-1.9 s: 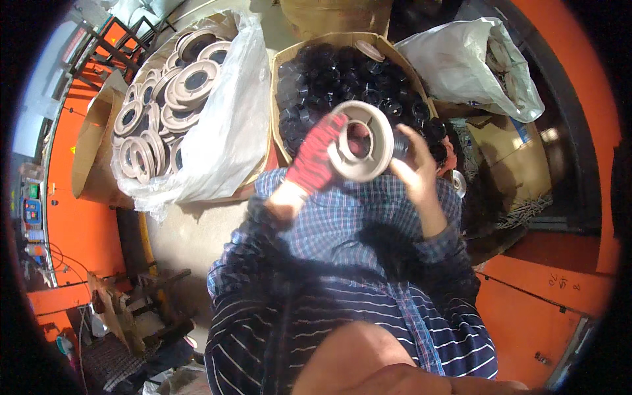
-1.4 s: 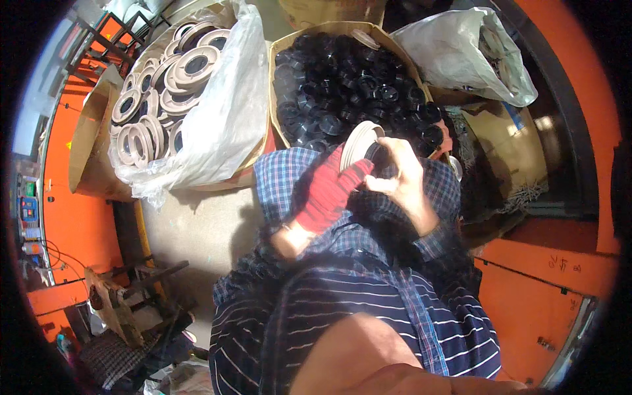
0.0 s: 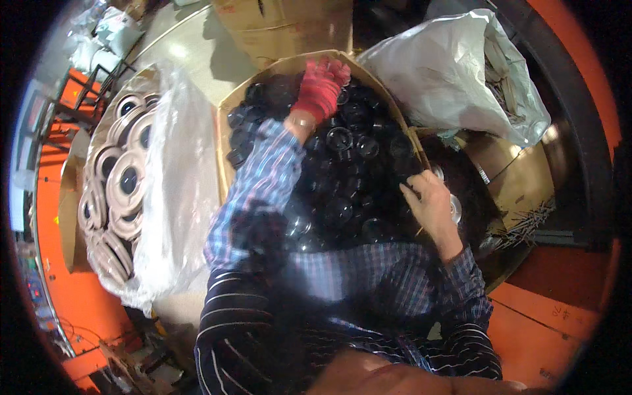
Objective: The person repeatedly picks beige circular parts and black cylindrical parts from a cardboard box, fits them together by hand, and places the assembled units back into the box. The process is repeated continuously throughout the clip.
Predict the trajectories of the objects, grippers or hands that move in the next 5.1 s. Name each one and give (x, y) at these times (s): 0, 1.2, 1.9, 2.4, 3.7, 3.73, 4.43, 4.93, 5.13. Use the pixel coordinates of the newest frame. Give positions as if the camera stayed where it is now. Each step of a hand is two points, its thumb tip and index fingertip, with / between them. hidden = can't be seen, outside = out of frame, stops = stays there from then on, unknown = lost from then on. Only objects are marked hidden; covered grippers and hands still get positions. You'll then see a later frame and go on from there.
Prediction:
beige plastic ring: (334, 67) (315, 267) (336, 263) (312, 250) (130, 158) stops
black cylindrical cap: (411, 188) (345, 235) (363, 237) (319, 236) (131, 158) stops
left hand: (333, 88)/(342, 70) (331, 285)/(331, 252) (341, 324)/(329, 295) (336, 318)/(334, 300) (279, 230)/(253, 207) (325, 231)/(318, 209) (362, 228)/(373, 208) (358, 222)/(366, 209) (362, 226)/(369, 212)
right hand: (405, 188)/(411, 184) (339, 313)/(347, 282) (338, 303)/(354, 278) (343, 292)/(339, 283) (381, 111)/(390, 113) (378, 105)/(390, 107) (313, 124)/(316, 117) (344, 91)/(356, 98) (352, 88)/(357, 100)

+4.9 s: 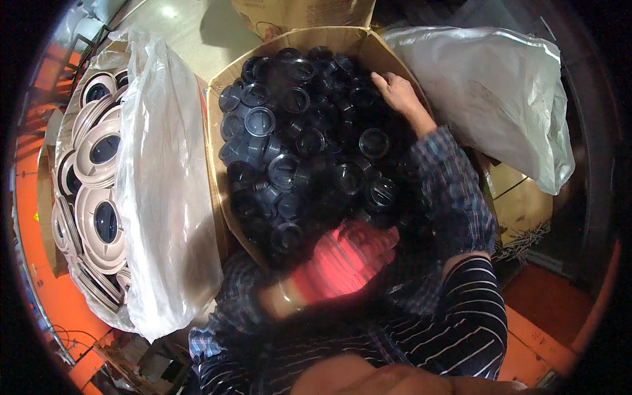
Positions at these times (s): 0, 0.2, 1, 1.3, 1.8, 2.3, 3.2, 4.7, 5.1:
beige plastic ring: hidden hidden hidden (374, 156) (374, 156) (367, 161) (352, 173) (346, 203) (348, 202)
left hand: (382, 250)/(393, 238) (385, 256)/(396, 242) (370, 256)/(386, 245) (375, 253)/(387, 242) (383, 259)/(396, 238) (379, 246)/(386, 230) (353, 215)/(355, 158) (357, 237)/(367, 198) (358, 237)/(371, 193)
right hand: (366, 79)/(376, 86) (370, 73)/(371, 85) (316, 140)/(329, 129) (300, 168)/(305, 132) (367, 132)/(364, 133) (374, 163)/(374, 151) (353, 199)/(345, 166) (363, 138)/(357, 133) (360, 141)/(357, 136)

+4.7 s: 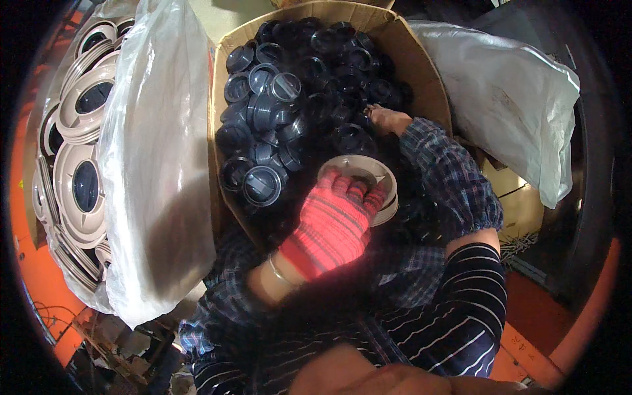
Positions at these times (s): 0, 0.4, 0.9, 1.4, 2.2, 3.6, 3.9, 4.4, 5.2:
beige plastic ring: (359, 185) (361, 183) (360, 179) (266, 104) (297, 167) hidden hidden hidden (260, 171)
beige plastic ring: hidden hidden hidden (428, 97) (344, 227) stops
left hand: (365, 223)/(381, 182) (366, 222)/(386, 178) (362, 208)/(372, 169) (276, 133)/(246, 93) (336, 181)/(328, 161) (349, 127)/(345, 112) (334, 136)/(326, 122) (338, 143)/(326, 123) (333, 118)/(329, 114)
right hand: (369, 121)/(363, 116) (364, 124)/(361, 118) (366, 135)/(358, 129) (432, 119)/(442, 90) (390, 76)/(398, 90) (355, 139)/(356, 133) (351, 117)/(354, 112) (331, 109)/(336, 109) (379, 104)/(372, 98)

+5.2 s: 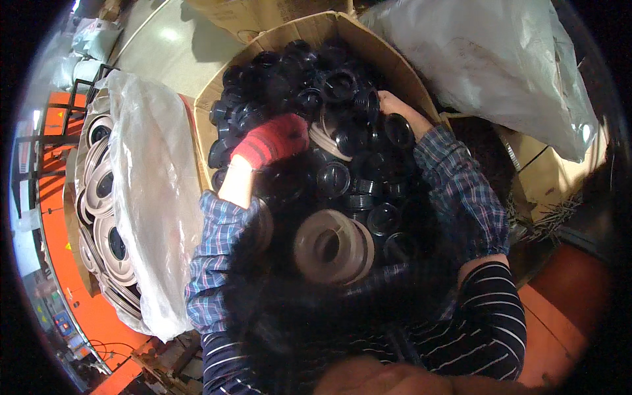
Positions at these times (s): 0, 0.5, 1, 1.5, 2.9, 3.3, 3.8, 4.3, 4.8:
beige plastic ring: (259, 225) (259, 225) (259, 225) (259, 225) (259, 225) (259, 225) (259, 225) (272, 174) (334, 159)
beige plastic ring: (330, 142) (351, 164) (422, 120) (401, 246) stops
beige plastic ring: hidden hidden (289, 87) (350, 254) (327, 220) (327, 217) (325, 221) (327, 220) (334, 210)
left hand: (307, 141)/(305, 137) (335, 128)/(335, 128) (285, 83)/(269, 66) (361, 240)/(359, 205) (377, 243)/(370, 212) (381, 253)/(373, 210) (381, 250)/(368, 207) (383, 252)/(372, 214) (385, 223)/(370, 208)
right hand: (361, 107)/(353, 103) (379, 183)/(368, 166) (438, 139)/(439, 129) (406, 197)/(406, 195) (342, 151)/(335, 139) (316, 129)/(319, 116) (370, 99)/(374, 93) (297, 191)/(270, 153) (383, 148)/(353, 126)

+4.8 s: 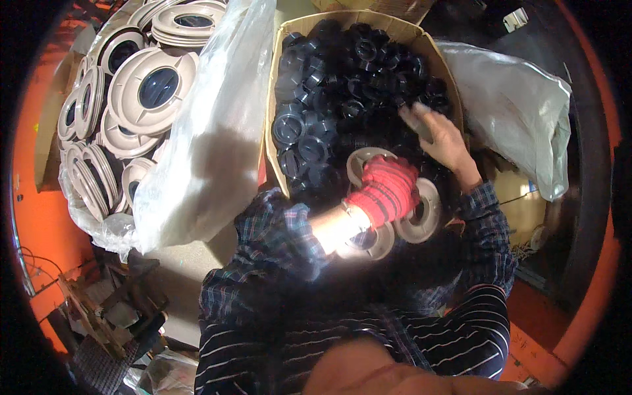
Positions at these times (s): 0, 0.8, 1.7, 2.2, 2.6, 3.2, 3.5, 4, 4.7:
beige plastic ring: (415, 121) (429, 146) stops
beige plastic ring: (372, 168) (281, 213) (337, 259) (351, 247) (347, 258) (350, 250) (349, 252) (358, 322) (146, 96)
black cylindrical cap: hidden (402, 107) (357, 258) (369, 239) (366, 254) (367, 252) (361, 258) (357, 321) (144, 99)
beige plastic ring: hidden (382, 190) (382, 190) (382, 190) (382, 190) (382, 190) (382, 190) (382, 190) (388, 143)
left hand: (413, 191)/(402, 177) (249, 218)/(262, 188) (334, 283)/(338, 255) (354, 285)/(344, 250) (351, 290)/(347, 259) (352, 284)/(346, 249) (348, 285)/(340, 257) (330, 334)/(349, 335) (383, 154)/(391, 130)
right hand: (422, 139)/(412, 112) (392, 116)/(397, 100) (354, 276)/(364, 242) (354, 256)/(368, 219) (358, 270)/(367, 237) (350, 266)/(374, 234) (360, 267)/(363, 235) (369, 298)/(344, 288) (469, 167)/(470, 166)

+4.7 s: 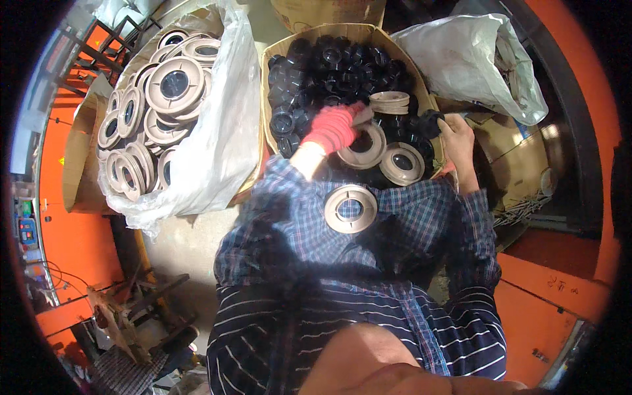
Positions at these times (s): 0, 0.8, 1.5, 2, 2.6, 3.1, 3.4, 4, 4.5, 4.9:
beige plastic ring: (359, 116) (348, 209) (368, 208) (349, 201) (352, 243) (359, 221) (312, 201) (166, 155) stops
black cylindrical cap: (431, 123) (365, 211) (365, 204) (365, 199) (357, 240) (359, 218) (300, 195) (166, 155) stops
beige plastic ring: (362, 144) (362, 144) (362, 144) (362, 144) (362, 144) (362, 144) (362, 144) (364, 116) (339, 185) (370, 206)
black cylindrical cap: hidden (371, 151) (371, 151) (371, 151) (371, 151) (371, 151) (371, 151) (374, 136) (359, 193) hidden
left hand: (360, 127)/(363, 108) (345, 214)/(350, 196) (372, 240)/(366, 207) (344, 218)/(346, 195) (333, 239)/(344, 221) (344, 253)/(359, 240) (280, 245)/(300, 227) (360, 124)/(359, 101) (352, 187)/(348, 157) (375, 234)/(372, 202)
right hand: (440, 120)/(442, 119) (358, 226)/(370, 192) (375, 193)/(355, 189) (353, 214)/(365, 188) (364, 251)/(351, 235) (361, 227)/(347, 203) (357, 214)/(349, 210) (369, 142)/(380, 122) (349, 206)/(357, 166) (375, 190)/(366, 177)

